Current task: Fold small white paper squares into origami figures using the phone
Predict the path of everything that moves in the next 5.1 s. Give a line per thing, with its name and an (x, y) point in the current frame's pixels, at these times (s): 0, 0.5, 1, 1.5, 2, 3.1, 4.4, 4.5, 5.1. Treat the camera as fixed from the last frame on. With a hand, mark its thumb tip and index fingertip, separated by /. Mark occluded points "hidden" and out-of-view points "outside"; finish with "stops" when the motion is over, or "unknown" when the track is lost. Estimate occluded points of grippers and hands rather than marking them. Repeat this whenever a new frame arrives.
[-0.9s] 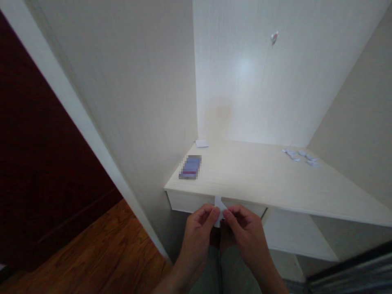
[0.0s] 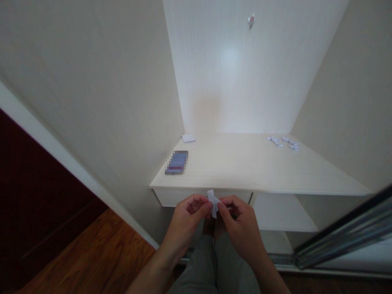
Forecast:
small white folded paper: (214, 203) (215, 205) (215, 203) (214, 207) (217, 216) (223, 232) (230, 225) (228, 223) (224, 219)
left hand: (213, 204)/(210, 205) (216, 205)/(212, 205) (214, 202)/(210, 200) (215, 206)/(212, 210) (216, 211)/(213, 217) (219, 228)/(219, 226) (231, 226)/(227, 225) (231, 228)/(227, 224) (228, 227)/(225, 221)
right hand: (218, 204)/(216, 210) (220, 206)/(218, 213) (220, 207)/(217, 213) (219, 208)/(215, 211) (221, 209)/(217, 210) (227, 227)/(224, 231) (233, 243)/(229, 222) (233, 244)/(229, 222) (227, 238)/(225, 223)

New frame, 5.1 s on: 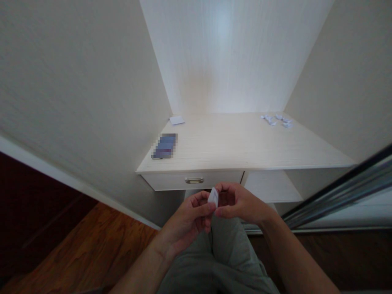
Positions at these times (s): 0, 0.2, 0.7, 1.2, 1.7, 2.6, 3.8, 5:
small white folded paper: (213, 198) (213, 201) (212, 203) (213, 202) (216, 200) (217, 195) (217, 206) (222, 194)
left hand: (216, 205)/(215, 200) (217, 207)/(215, 203) (214, 203)/(210, 200) (215, 196)/(212, 198) (214, 194)/(214, 197) (214, 196)/(214, 198) (221, 197)/(218, 203) (228, 205)/(218, 184)
right hand: (215, 216)/(214, 202) (215, 219)/(215, 205) (213, 201)/(214, 205) (214, 194)/(215, 202) (213, 195)/(217, 200) (215, 193)/(216, 197) (219, 205)/(224, 198) (227, 203)/(227, 194)

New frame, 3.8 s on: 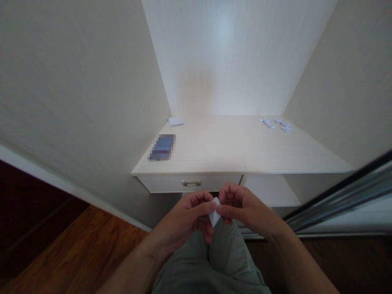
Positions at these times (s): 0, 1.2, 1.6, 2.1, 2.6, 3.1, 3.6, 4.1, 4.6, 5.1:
small white folded paper: (214, 212) (221, 199) (222, 202) (226, 201) (227, 201) (227, 202) (225, 202) (222, 206) (222, 219) (223, 215)
left hand: (219, 202)/(216, 208) (226, 211)/(216, 189) (225, 211)/(219, 190) (232, 218)/(225, 192) (232, 218)/(230, 192) (232, 218)/(230, 195) (228, 216)/(226, 193) (224, 219)/(220, 199) (223, 235)/(224, 215) (221, 221)/(226, 210)
right hand: (217, 212)/(223, 204) (225, 209)/(226, 199) (226, 218)/(226, 199) (227, 217)/(230, 198) (228, 214)/(229, 197) (227, 215)/(226, 194) (228, 210)/(228, 197) (227, 217)/(228, 204) (221, 245)/(220, 204) (225, 225)/(219, 206)

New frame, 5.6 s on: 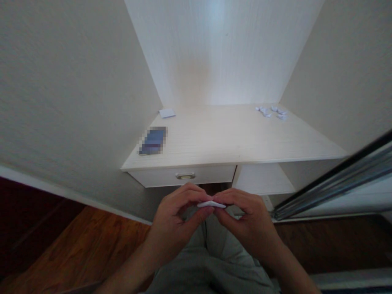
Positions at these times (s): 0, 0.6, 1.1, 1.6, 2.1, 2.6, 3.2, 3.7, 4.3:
small white folded paper: (211, 204) (214, 198) (213, 200) (210, 198) (212, 195) (212, 196) (209, 192) (209, 197) (196, 195)
left hand: (211, 208)/(214, 204) (213, 192)/(214, 194) (212, 193)/(213, 197) (213, 188)/(214, 190) (210, 193)/(211, 180) (209, 197)/(209, 186) (211, 197)/(210, 191) (210, 201)/(209, 194) (196, 198)/(197, 193)
right hand: (215, 210)/(209, 205) (212, 206)/(210, 204) (207, 204)/(206, 207) (214, 193)/(210, 197) (218, 193)/(214, 199) (219, 195)/(216, 200) (215, 195)/(212, 201) (213, 198)/(211, 202) (196, 195)/(196, 201)

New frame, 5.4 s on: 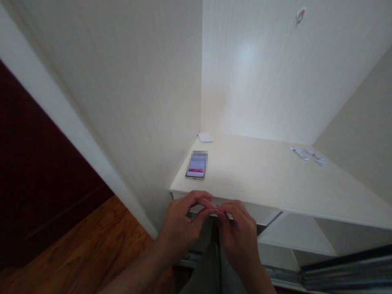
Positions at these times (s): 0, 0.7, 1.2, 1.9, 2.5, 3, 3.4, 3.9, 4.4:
small white folded paper: (214, 210) (227, 229) (243, 224) (245, 219) (248, 221) (250, 220) (248, 217) (256, 213) (268, 221)
left hand: (210, 207)/(212, 198) (222, 223)/(218, 208) (242, 227)/(232, 206) (249, 225)/(242, 218) (248, 229)/(248, 227) (248, 228)/(248, 227) (251, 225)/(244, 219) (257, 223)/(255, 222) (268, 230)/(265, 227)
right hand: (221, 212)/(215, 216) (231, 227)/(228, 240) (250, 220)/(244, 227) (248, 225)/(248, 219) (252, 223)/(254, 221) (254, 224)/(253, 224) (255, 224)/(251, 219) (259, 228)/(253, 217) (282, 230)/(270, 225)

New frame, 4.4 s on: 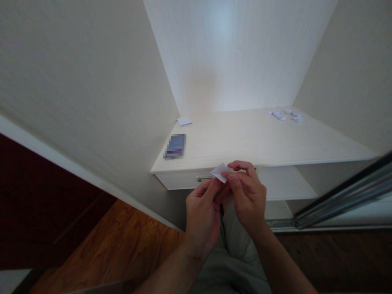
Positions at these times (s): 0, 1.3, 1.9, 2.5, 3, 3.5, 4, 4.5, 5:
small white folded paper: (221, 172) (219, 169) (221, 173) (222, 180) (220, 184) (219, 180) (220, 180) (223, 179) (224, 172)
left hand: (221, 179)/(222, 178) (220, 177)/(221, 177) (218, 180)/(215, 175) (217, 185)/(220, 181) (216, 192)/(219, 186) (216, 190)/(220, 182) (219, 189)/(220, 176) (219, 186)/(228, 177) (221, 178)/(228, 170)
right hand: (231, 176)/(221, 174) (224, 176)/(221, 173) (226, 180)/(222, 170) (225, 186)/(219, 177) (224, 194)/(213, 181) (222, 188)/(220, 178) (223, 189)/(217, 179) (226, 184)/(222, 180) (229, 176)/(221, 172)

